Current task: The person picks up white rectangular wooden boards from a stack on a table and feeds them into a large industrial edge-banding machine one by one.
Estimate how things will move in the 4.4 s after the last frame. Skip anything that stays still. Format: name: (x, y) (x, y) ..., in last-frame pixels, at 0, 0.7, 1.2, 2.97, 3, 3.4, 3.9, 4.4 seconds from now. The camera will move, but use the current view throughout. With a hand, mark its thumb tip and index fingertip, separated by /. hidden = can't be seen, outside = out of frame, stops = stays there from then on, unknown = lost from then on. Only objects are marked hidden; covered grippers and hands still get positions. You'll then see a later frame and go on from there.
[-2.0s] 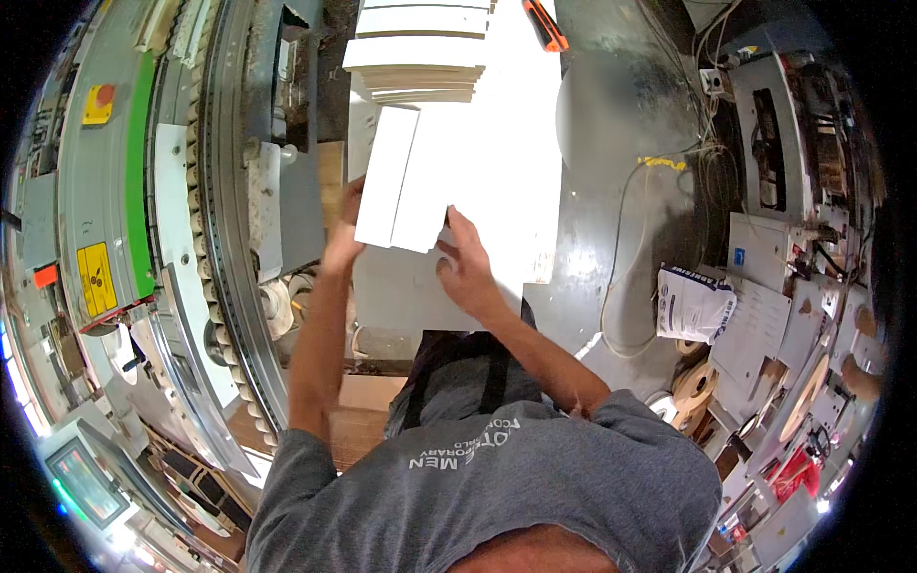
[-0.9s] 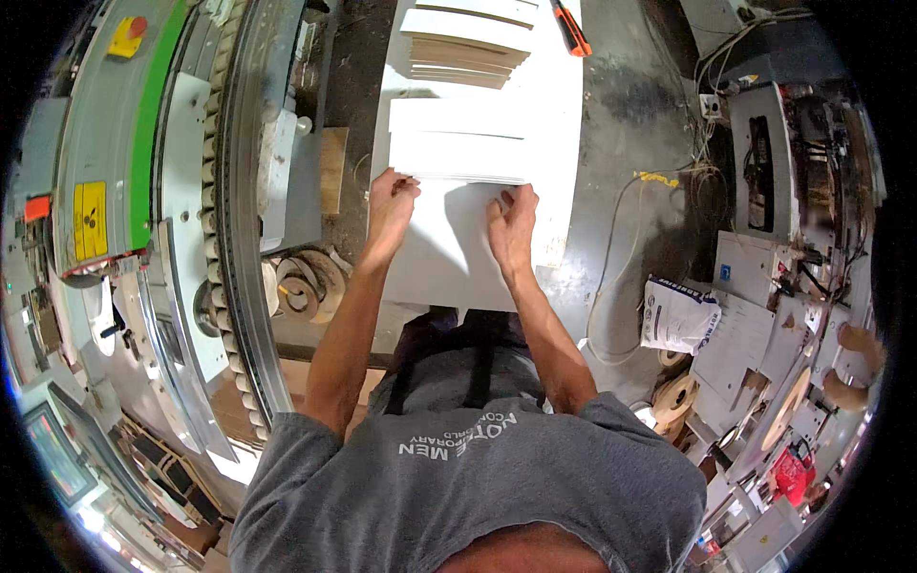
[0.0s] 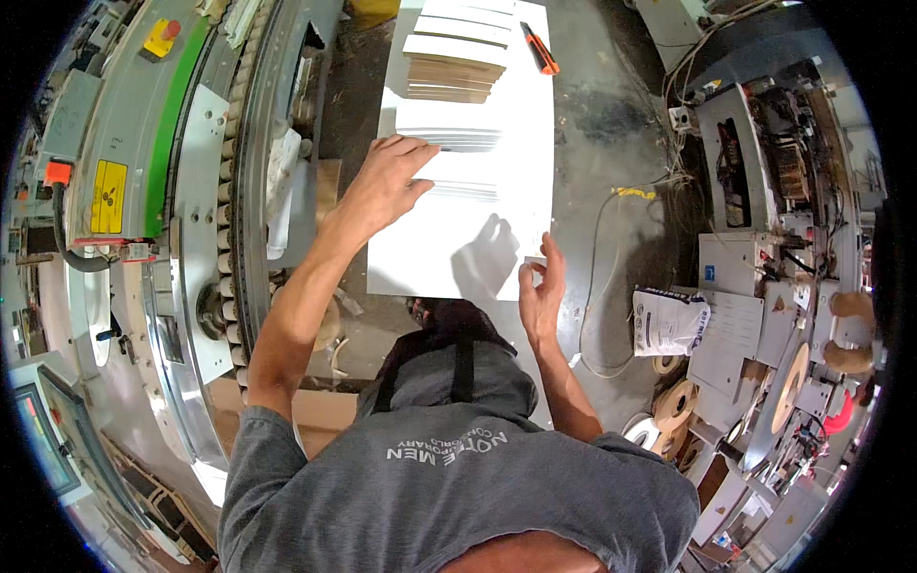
white rectangular board: (453, 139) (172, 353) (168, 362) hidden hidden hidden hidden hidden
white rectangular board: hidden hidden hidden hidden hidden (447, 164) (225, 318) (167, 352)
left hand: (429, 185)/(436, 147) (188, 367)/(169, 366) (187, 379)/(172, 382) (186, 327)/(177, 318) (188, 329)/(179, 319) (213, 317)/(208, 310) (239, 345)/(216, 325) (182, 376)/(171, 376)
right hand: (529, 267)/(547, 234) (302, 332)/(277, 318) (183, 374)/(177, 354) (261, 280)/(238, 259) (283, 259)/(260, 236) (458, 191)/(451, 154) (253, 316)/(218, 303) (194, 367)/(184, 346)

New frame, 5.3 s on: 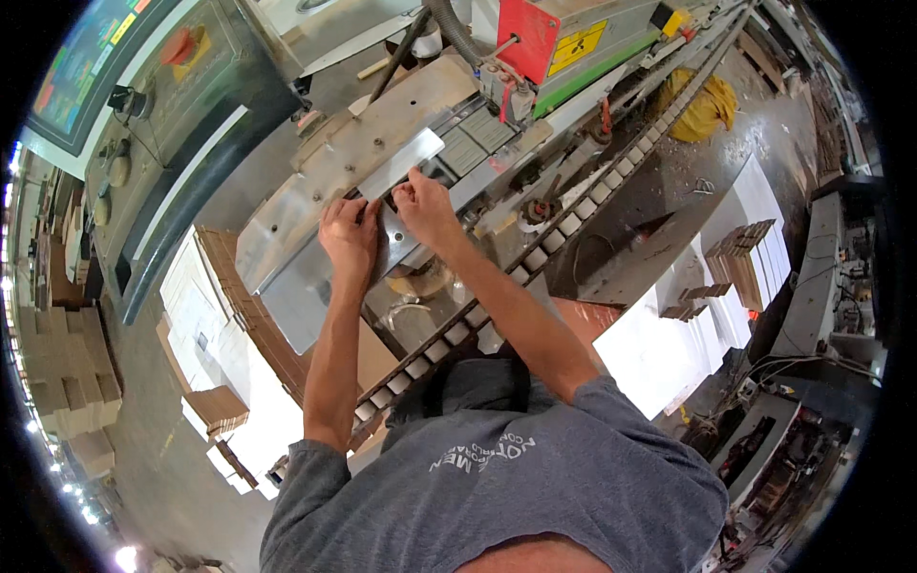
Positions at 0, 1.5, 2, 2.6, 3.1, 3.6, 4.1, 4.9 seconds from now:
white rectangular board: hidden (709, 325) (677, 310) (389, 183) (385, 181) (390, 173) (432, 141) hidden
left hand: (374, 203)/(364, 204) (459, 210)/(459, 203) (557, 299)/(577, 268) (378, 214)/(371, 193) (353, 224)/(341, 213) (365, 213)/(356, 211) (406, 174)/(397, 176) (444, 160)/(442, 155)
right hand: (399, 191)/(408, 194) (693, 337)/(715, 317) (664, 331)/(678, 300) (407, 230)/(418, 189) (386, 205)/(391, 198) (397, 197)/(406, 204) (435, 158)/(444, 161) (565, 275)/(574, 247)

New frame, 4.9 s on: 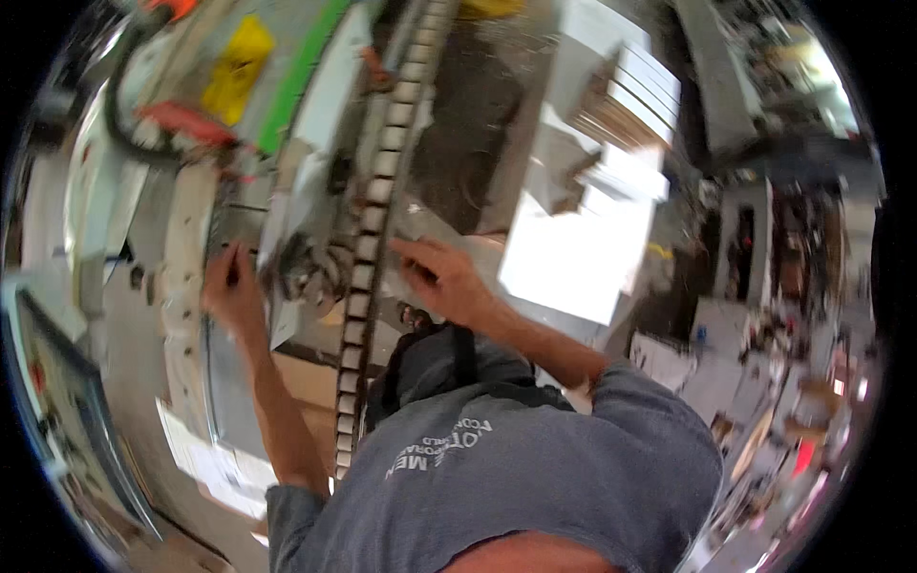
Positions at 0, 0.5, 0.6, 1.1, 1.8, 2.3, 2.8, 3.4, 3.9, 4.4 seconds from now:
white rectangular board: hidden (610, 207) (620, 213) (327, 299) (219, 298) (219, 280) (231, 207) hidden hidden hidden
white rectangular board: hidden hidden hidden hidden hidden hidden hidden hidden (633, 174) (576, 183)
left hand: (240, 248)/(237, 243) (340, 285)/(341, 277) (358, 286)/(355, 275) (341, 318)/(319, 293) (231, 341)/(217, 338) (225, 321)/(217, 321) (233, 243)/(231, 245) (243, 242)/(232, 230) (319, 302)/(316, 293) (376, 304)/(364, 281)
right hand: (404, 274)/(395, 242) (610, 229)/(620, 203) (616, 233)/(625, 211) (368, 292)/(324, 277) (237, 319)/(235, 282) (236, 297)/(241, 293) (243, 224)/(245, 202) (344, 277)/(325, 246) (632, 192)/(646, 160) (586, 208)/(584, 177)

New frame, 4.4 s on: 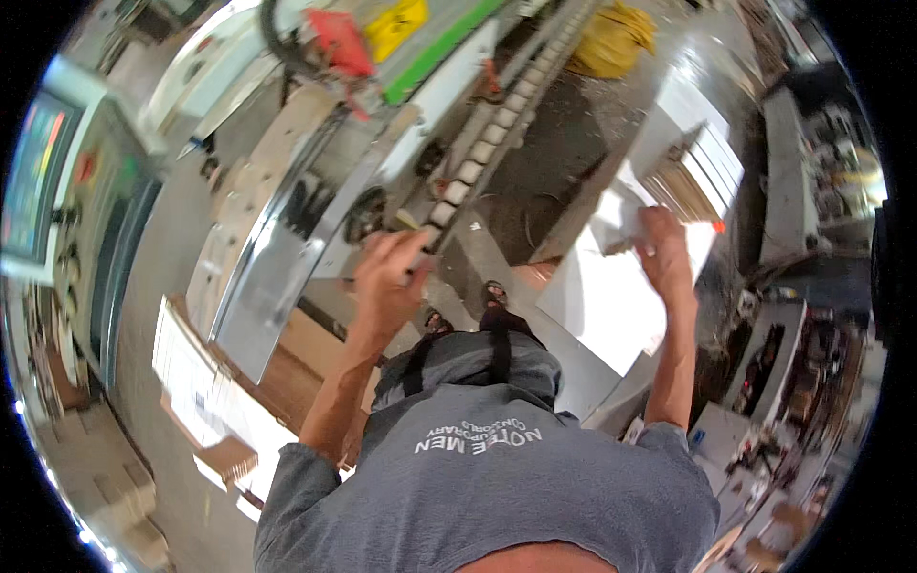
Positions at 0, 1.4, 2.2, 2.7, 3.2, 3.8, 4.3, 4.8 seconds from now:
white rectangular board: (630, 218) (288, 198) (329, 136) hidden hidden hidden hidden hidden
white rectangular board: hidden hidden hidden hidden hidden (651, 256) (395, 238) (289, 214)
left hand: (429, 261)/(428, 232) (277, 243)/(272, 241) (333, 157)/(331, 156) (324, 217)/(321, 214) (368, 258)/(371, 250) (446, 274)/(449, 261) (379, 268)/(374, 239) (287, 255)/(270, 243)
right hand: (634, 242)/(639, 213) (293, 228)/(297, 218) (338, 175)/(345, 143) (581, 163)/(750, 8) unknown

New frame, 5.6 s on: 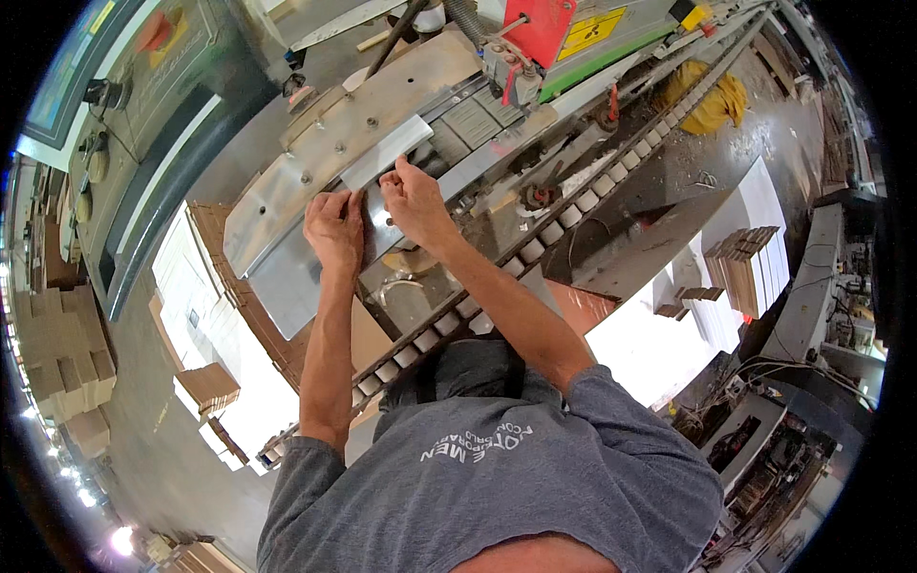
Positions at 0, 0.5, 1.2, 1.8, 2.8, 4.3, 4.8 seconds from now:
white rectangular board: (385, 153) (445, 111) hidden hidden hidden hidden hidden
white rectangular board: hidden hidden hidden (687, 335) (391, 172) (469, 95) hidden
left hand: (358, 195)/(350, 195) (415, 143)/(408, 147) (425, 132)/(420, 125) (504, 213)/(504, 207) (382, 201)/(369, 180) (468, 110)/(456, 115) (429, 214)/(427, 205)
right hand: (388, 180)/(393, 180) (443, 132)/(450, 132) (564, 276)/(567, 251) (678, 354)/(699, 336) (410, 202)/(415, 164) (481, 130)/(493, 102) (577, 285)/(585, 256)

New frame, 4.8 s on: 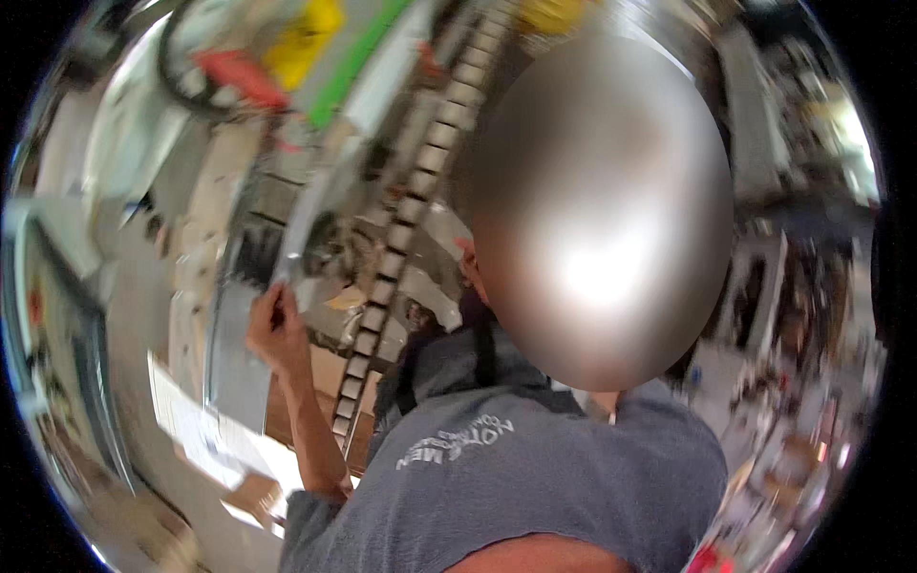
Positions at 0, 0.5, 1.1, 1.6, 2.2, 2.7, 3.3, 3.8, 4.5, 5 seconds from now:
white rectangular board: hidden (615, 233) (330, 285) (238, 261) (241, 251) (271, 169) hidden hidden hidden hidden
white rectangular board: hidden hidden hidden hidden hidden hidden hidden (614, 241) (274, 284) (239, 261)
left hand: (288, 290)/(283, 283) (390, 292)/(388, 284) (330, 309)/(315, 292) (240, 295)/(231, 294) (240, 294)/(233, 298) (275, 192)/(269, 199) (259, 284)/(256, 279) (411, 296)/(410, 290) (281, 314)/(262, 303) (244, 302)/(230, 301)
right hand: (462, 268)/(454, 238) (620, 252)/(624, 228) (367, 274)/(332, 259) (257, 295)/(255, 273) (252, 272)/(263, 264) (285, 179)/(292, 162) (483, 261)/(479, 240) (616, 259)/(628, 233) (310, 274)/(282, 240) (251, 288)/(254, 273)

